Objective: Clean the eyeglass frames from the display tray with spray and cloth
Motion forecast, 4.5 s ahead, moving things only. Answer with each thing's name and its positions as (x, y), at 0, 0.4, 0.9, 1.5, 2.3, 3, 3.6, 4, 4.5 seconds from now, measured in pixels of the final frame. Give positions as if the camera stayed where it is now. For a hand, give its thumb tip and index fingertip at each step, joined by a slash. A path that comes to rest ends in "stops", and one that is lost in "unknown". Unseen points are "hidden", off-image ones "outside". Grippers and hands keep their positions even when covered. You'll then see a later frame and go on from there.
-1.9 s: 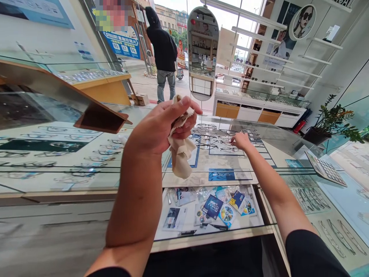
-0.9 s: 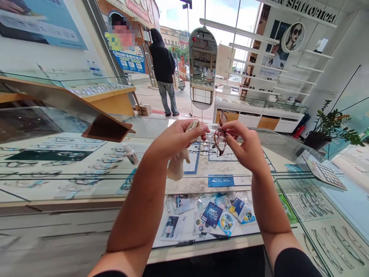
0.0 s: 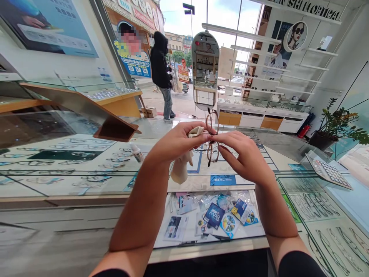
round brown eyeglasses: (212, 138) (216, 138) (220, 139) (230, 132) (247, 122) (257, 113) (264, 111) (242, 126) (222, 163)
beige cleaning cloth: (182, 162) (188, 159) (186, 160) (189, 127) (210, 145) (192, 155) (178, 163) stops
small white spray bottle: (137, 153) (137, 153) (137, 153) (137, 153) (137, 153) (137, 153) (133, 151) (147, 148) (201, 166)
left hand: (216, 136)/(213, 135) (219, 135)/(213, 136) (218, 132)/(213, 133) (205, 122)/(206, 118) (225, 142)/(221, 145) (194, 153)/(192, 157) (149, 144)/(141, 146) (157, 145)/(155, 147) (192, 146)/(202, 168)
right hand: (219, 147)/(203, 141) (219, 137)/(220, 139) (219, 140)/(224, 143) (231, 134)/(235, 137) (248, 120)/(240, 122) (260, 112)/(250, 116) (264, 112)/(262, 116) (241, 127)/(241, 130) (221, 164)/(224, 165)

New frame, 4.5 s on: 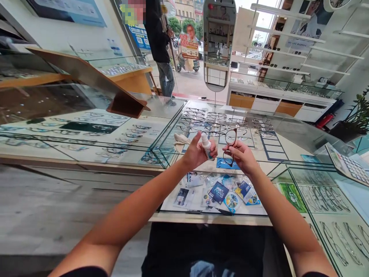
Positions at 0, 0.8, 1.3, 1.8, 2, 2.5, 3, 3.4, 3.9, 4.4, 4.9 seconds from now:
round brown eyeglasses: (230, 147) (219, 154) (229, 145) (238, 142) (246, 142) (248, 143) (248, 142) (241, 146) (233, 149) (228, 149) (224, 152)
beige cleaning cloth: (182, 142) (182, 142) (182, 142) (182, 142) (182, 142) (182, 142) (196, 143) (215, 148) (214, 150) (212, 147) (206, 148)
small white spray bottle: (206, 145) (206, 145) (213, 150) (158, 128) (144, 122) (140, 125) (144, 127) stops
left hand: (199, 126)/(209, 150) (214, 143)/(211, 147) (222, 153)/(217, 152) unknown
right hand: (229, 148)/(232, 149) (217, 156)/(220, 157) (228, 146)/(229, 148) (240, 143)/(239, 142) (249, 144)/(248, 144) (251, 143)/(251, 145) (251, 143)/(251, 145) (244, 147)/(243, 147) (236, 150)/(232, 149) (231, 150)/(228, 148) (223, 154)/(224, 154)

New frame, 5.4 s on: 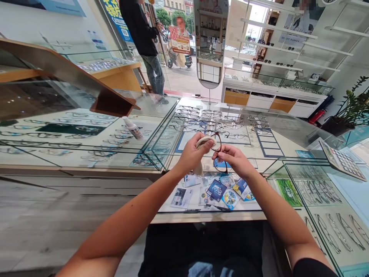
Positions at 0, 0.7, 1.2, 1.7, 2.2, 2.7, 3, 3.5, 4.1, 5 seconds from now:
round brown eyeglasses: (219, 152) (221, 150) (219, 153) (218, 153) (218, 153) (217, 157) (216, 155) (215, 158) (228, 142) (222, 143)
beige cleaning cloth: (203, 148) (205, 155) (206, 156) (210, 153) (209, 154) (207, 160) (207, 160) (205, 160) (209, 155) (213, 162)
left hand: (215, 140)/(206, 145) (206, 131)/(208, 139) (211, 137)/(213, 145) (215, 145)/(215, 144) (218, 149)/(215, 146) (220, 151)/(211, 149) (212, 142)/(210, 150) (218, 154)/(210, 150) (207, 134)/(214, 141) (223, 150)/(221, 160)
right hand: (217, 153)/(219, 155) (220, 149)/(222, 152) (217, 153)/(220, 156) (215, 154)/(218, 156) (215, 154)/(219, 156) (211, 158)/(214, 160) (214, 156)/(218, 158) (213, 159)/(215, 162) (229, 142)/(227, 143) (221, 146)/(221, 147)

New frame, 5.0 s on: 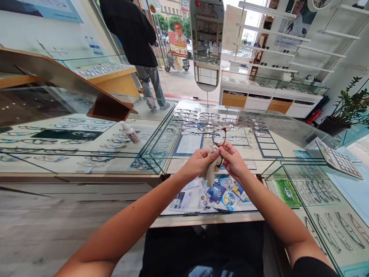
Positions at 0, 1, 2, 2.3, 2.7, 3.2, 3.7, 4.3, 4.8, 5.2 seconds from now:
round brown eyeglasses: (219, 145) (222, 144) (222, 145) (221, 146) (222, 144) (220, 145) (221, 144) (232, 138) (235, 138) (230, 142)
beige cleaning cloth: (212, 165) (211, 162) (211, 163) (210, 170) (212, 163) (210, 170) (212, 164) (206, 162) (197, 156) (169, 139)
left hand: (220, 152)/(219, 162) (222, 157)/(220, 156) (222, 159)/(219, 159) (217, 150)/(216, 159) (220, 160)/(223, 157) (218, 150)/(218, 155) (222, 161)/(223, 154) (206, 139)/(213, 148) (192, 126)/(198, 134) (151, 117)/(159, 121)
right hand: (218, 148)/(219, 149) (221, 149)/(221, 147) (220, 150)/(219, 149) (219, 150)/(220, 148) (223, 147)/(221, 148) (219, 149)/(218, 150) (222, 146)/(220, 148) (232, 138)/(231, 139) (236, 135)/(233, 137) (232, 141)/(231, 143)

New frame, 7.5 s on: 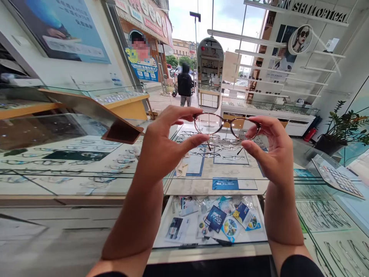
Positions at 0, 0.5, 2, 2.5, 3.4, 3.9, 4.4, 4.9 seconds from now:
round brown eyeglasses: (227, 126) (226, 125) (223, 121) (224, 123) (224, 122) (223, 123) (220, 121) (219, 121)
left hand: (212, 136)/(203, 113) (211, 134)/(198, 114) (208, 132)/(198, 109) (211, 133)/(201, 113) (211, 132)/(198, 113) (216, 135)/(197, 114) (206, 133)/(193, 111) (208, 132)/(195, 111)
right hand: (239, 142)/(247, 121) (241, 139)/(251, 119) (243, 137)/(252, 114) (242, 137)/(254, 118) (244, 136)/(252, 115) (243, 134)/(244, 116) (243, 135)/(248, 115) (240, 137)/(245, 117)

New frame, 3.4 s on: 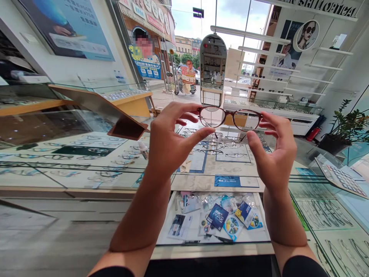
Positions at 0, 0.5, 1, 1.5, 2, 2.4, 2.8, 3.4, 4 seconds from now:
round brown eyeglasses: (229, 118) (228, 119) (225, 118) (223, 118) (224, 117) (227, 120) (234, 123) stops
left hand: (216, 128)/(204, 109) (221, 131)/(202, 110) (211, 128)/(198, 107) (213, 128)/(200, 107) (212, 127)/(200, 105) (215, 130)/(202, 106) (223, 137)/(205, 106) stops
right hand: (249, 132)/(257, 112) (247, 131)/(249, 113) (247, 131)/(252, 112) (245, 133)/(250, 113) (280, 123)/(264, 125) (284, 121)/(260, 142) (272, 119)/(257, 118) (269, 119)/(251, 119) (265, 118)/(249, 125)

